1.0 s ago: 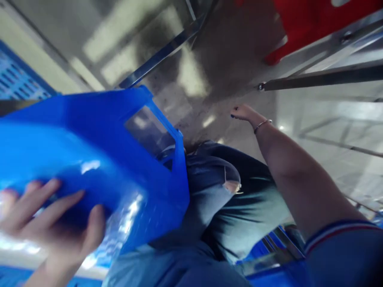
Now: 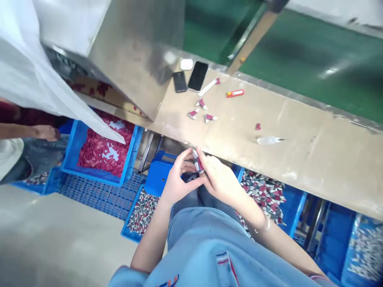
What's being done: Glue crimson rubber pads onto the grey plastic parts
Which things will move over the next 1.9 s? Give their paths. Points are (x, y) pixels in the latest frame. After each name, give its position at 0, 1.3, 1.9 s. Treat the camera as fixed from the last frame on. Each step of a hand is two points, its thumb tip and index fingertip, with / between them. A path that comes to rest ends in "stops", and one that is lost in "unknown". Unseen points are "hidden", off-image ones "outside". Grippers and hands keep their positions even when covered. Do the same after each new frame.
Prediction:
grey plastic part with crimson pad: (197, 162) outside outside
left hand: (204, 177)/(191, 151) outside outside
right hand: (201, 170)/(199, 144) outside outside

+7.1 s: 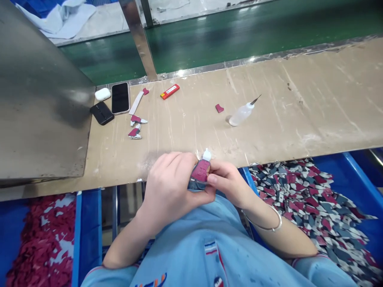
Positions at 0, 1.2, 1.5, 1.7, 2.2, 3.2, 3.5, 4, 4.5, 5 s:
grey plastic part with crimson pad: (201, 171) (196, 170) (193, 172) (193, 167) (194, 168) (190, 153) (190, 153) (194, 150) stops
left hand: (202, 175)/(199, 172) (198, 177)/(200, 165) (193, 175)/(195, 168) (194, 174)/(193, 161) (194, 175)/(192, 160) (187, 158)/(189, 147) (185, 157)/(191, 151) (191, 155)/(192, 144) (192, 155)/(191, 142) (190, 157)/(195, 143)
right hand: (205, 177)/(201, 184) (187, 182)/(185, 176) (181, 182)/(184, 181) (198, 179)/(193, 169) (194, 170)/(193, 169) (189, 155)/(187, 151) (189, 155)/(188, 152) (190, 153)/(192, 147) (191, 155)/(193, 147) (192, 157)/(189, 146)

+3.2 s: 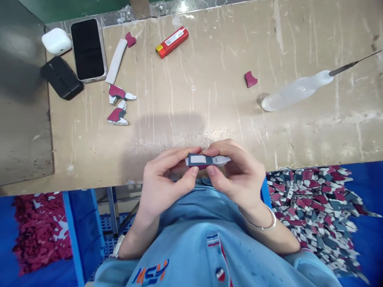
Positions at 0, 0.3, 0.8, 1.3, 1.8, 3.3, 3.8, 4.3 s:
grey plastic part with crimson pad: (205, 160) (203, 159) (210, 155) (214, 157) (215, 160) (345, 187) hidden hidden
pair of grey and crimson plastic parts: (119, 105) (119, 105) (119, 105) (119, 105) (119, 105) (119, 105) (120, 102) (109, 105)
left hand: (199, 166)/(203, 151) (195, 164)/(206, 156) (205, 163)/(208, 145) (207, 164)/(208, 145) (202, 164)/(216, 147) (152, 118)/(133, 78) (132, 107)/(120, 93) (130, 114)/(110, 95)
right hand: (202, 164)/(201, 160) (201, 162)/(202, 160) (203, 159)/(207, 151) (205, 163)/(209, 152) (206, 166)/(204, 153) (344, 186)/(339, 178) unknown

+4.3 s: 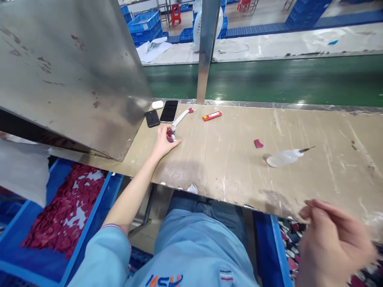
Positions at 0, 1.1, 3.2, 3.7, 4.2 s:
pair of grey and crimson plastic parts: (171, 134) (205, 167) hidden hidden hidden
left hand: (179, 142)/(173, 130) (209, 179)/(211, 158) unknown
right hand: (297, 198)/(299, 199) (212, 157)/(211, 164) unknown

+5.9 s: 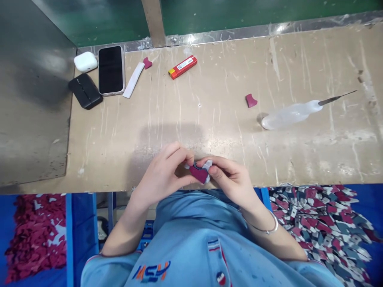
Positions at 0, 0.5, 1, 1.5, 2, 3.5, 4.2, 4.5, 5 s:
grey plastic part with crimson pad: (200, 171) (200, 164) (198, 164) (197, 164) (199, 160) (193, 154) (207, 163) stops
left hand: (200, 174)/(188, 170) (201, 168)/(191, 165) (197, 165)/(191, 164) (197, 166)/(194, 161) (195, 159)/(193, 157) (184, 156)/(191, 156) (198, 164)/(202, 159) (198, 164)/(203, 160) (203, 165)/(202, 159)
right hand: (206, 166)/(193, 168) (204, 158)/(194, 162) (199, 161)/(193, 163) (197, 161)/(191, 163) (200, 155)/(193, 159) (199, 170)/(189, 166) (201, 165)/(194, 157) (200, 165)/(196, 157) (200, 166)/(198, 158)

